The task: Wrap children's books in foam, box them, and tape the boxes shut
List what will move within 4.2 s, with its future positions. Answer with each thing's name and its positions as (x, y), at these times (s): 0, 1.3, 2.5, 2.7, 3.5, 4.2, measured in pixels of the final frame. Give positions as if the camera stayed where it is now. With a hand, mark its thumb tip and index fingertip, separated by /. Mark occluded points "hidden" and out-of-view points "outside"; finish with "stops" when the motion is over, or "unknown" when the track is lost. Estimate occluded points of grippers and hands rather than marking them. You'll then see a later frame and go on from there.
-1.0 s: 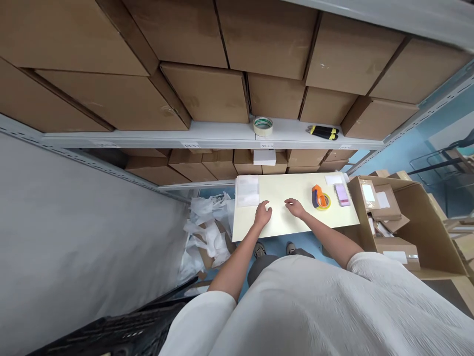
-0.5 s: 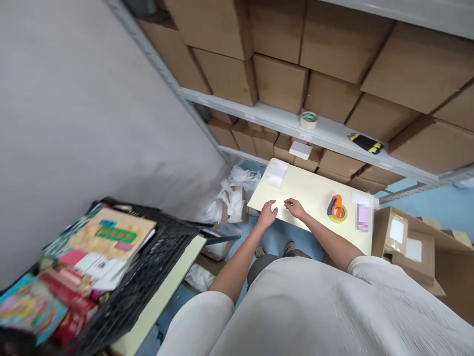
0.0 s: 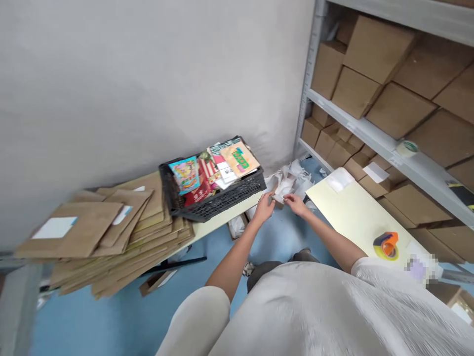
small cardboard box with white label: (147, 192) (147, 192) (140, 193) (138, 192) (162, 198) (225, 197)
left hand: (273, 201)/(274, 193) (117, 256)/(117, 244) (114, 257)/(106, 240) (110, 258)/(102, 241) (109, 252)/(105, 235) (181, 219)/(172, 204)
right hand: (285, 200)/(282, 199) (151, 251)/(147, 251) (143, 221)/(151, 212) (139, 219)/(149, 208) (166, 205)/(174, 198) (257, 210)/(261, 209)

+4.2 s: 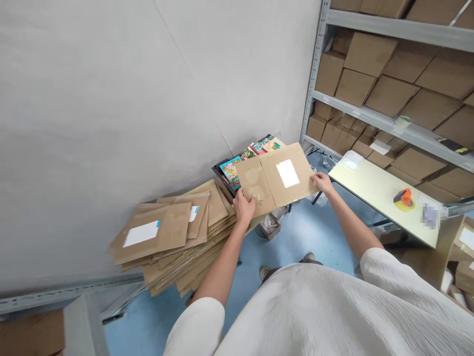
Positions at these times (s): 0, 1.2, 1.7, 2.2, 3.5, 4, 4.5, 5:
small cardboard box with white label: (276, 179) (369, 163) (385, 160) (390, 163) (388, 160) (383, 164) stops
left hand: (254, 196)/(243, 187) (347, 163)/(341, 156) (364, 156)/(361, 153) (370, 152)/(369, 153) (374, 154)/(372, 153) (362, 160)/(369, 158) (370, 159)/(368, 153) (369, 160)/(370, 156)
right hand: (311, 177)/(312, 178) (390, 179)/(394, 182) (399, 176)/(400, 177) (406, 171)/(401, 175) (404, 165)/(404, 166) (400, 172)/(403, 167) unknown

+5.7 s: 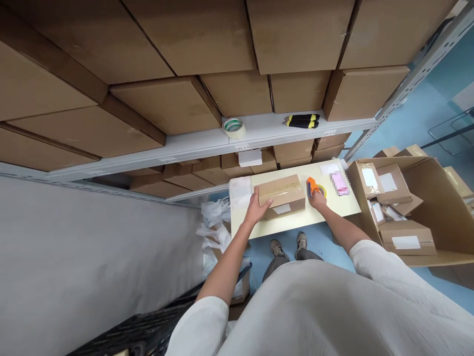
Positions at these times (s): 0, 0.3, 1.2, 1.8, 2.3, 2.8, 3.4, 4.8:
orange and blue tape dispenser: (315, 189) (313, 187) (279, 189) (277, 191) (280, 191) (282, 190) (284, 190) (276, 192)
left hand: (271, 200)/(257, 186) (275, 200)/(262, 186) (276, 199)/(263, 187) (277, 200)/(264, 187) (277, 200)/(263, 187) (267, 192)/(269, 189) (277, 189)/(274, 186) unknown
right hand: (307, 198)/(310, 194) (313, 194)/(314, 192) (287, 193)/(291, 184) (290, 194)/(286, 179) (297, 191)/(291, 183) (299, 191)/(294, 185) (301, 191)/(296, 185) (294, 194)/(290, 187)

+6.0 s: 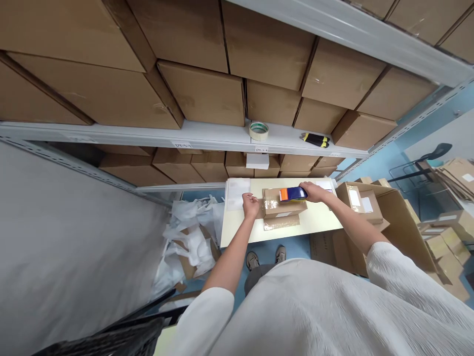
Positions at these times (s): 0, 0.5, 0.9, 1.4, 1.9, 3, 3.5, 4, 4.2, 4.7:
orange and blue tape dispenser: (293, 194) (290, 194) (291, 193) (297, 193) (318, 191) (330, 191) (323, 192) (328, 195) (330, 196) (322, 200)
left hand: (256, 202)/(252, 195) (259, 201)/(257, 197) (260, 202)/(260, 196) (278, 214)/(275, 189) stops
right hand: (304, 197)/(301, 192) (302, 197)/(299, 192) (303, 198)/(300, 193) (304, 200)/(297, 192) (322, 197)/(315, 193) (329, 198)/(321, 192) (319, 199)/(313, 193) (319, 203)/(320, 199) (321, 197)/(322, 200) (314, 212)/(312, 205)

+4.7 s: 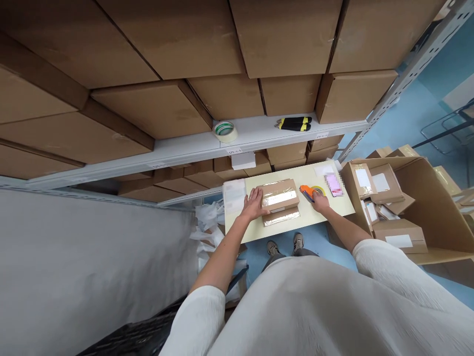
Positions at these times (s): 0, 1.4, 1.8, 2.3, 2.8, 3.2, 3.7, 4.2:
small cardboard box with white label: (279, 200) (270, 187) (273, 195) (273, 194) (269, 192) (269, 194) (273, 199) (271, 197)
left hand: (270, 212)/(263, 188) (256, 200)/(255, 196) (257, 207)/(255, 203) (256, 192)/(246, 189) (243, 200)/(242, 199) (263, 199)/(264, 190) (265, 216)/(259, 189) (265, 216)/(260, 188)
right hand: (313, 201)/(311, 194) (294, 195)/(295, 187) (295, 202)/(296, 198) (291, 188)/(296, 179) (299, 190)/(296, 189) (286, 193)/(277, 192) (293, 208)/(286, 184) (288, 207)/(280, 181)

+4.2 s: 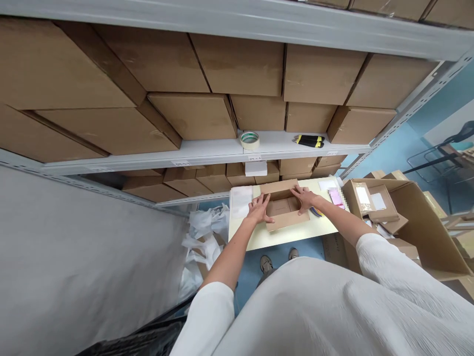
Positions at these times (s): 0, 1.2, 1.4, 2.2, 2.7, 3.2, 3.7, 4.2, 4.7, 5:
white foam-wrapped book: (241, 202) (242, 203) (242, 202) (243, 202) (232, 203) (263, 182) (285, 202) (284, 206) stops
left hand: (274, 223)/(271, 196) (236, 206)/(228, 202) (237, 206)/(229, 202) (238, 209)/(233, 205) (227, 203)/(221, 201) (250, 186)/(245, 180) (273, 197)/(276, 194) (249, 197)/(247, 192) (264, 210)/(264, 206) (262, 225)/(267, 208)
right hand: (296, 216)/(289, 191) (297, 216)/(293, 191) (296, 215)/(293, 191) (299, 216)/(293, 190) (297, 216)/(291, 191) (298, 216)/(293, 187) (301, 211)/(301, 187) (309, 192)/(310, 183) (300, 198)/(301, 188) (300, 200)/(299, 182)

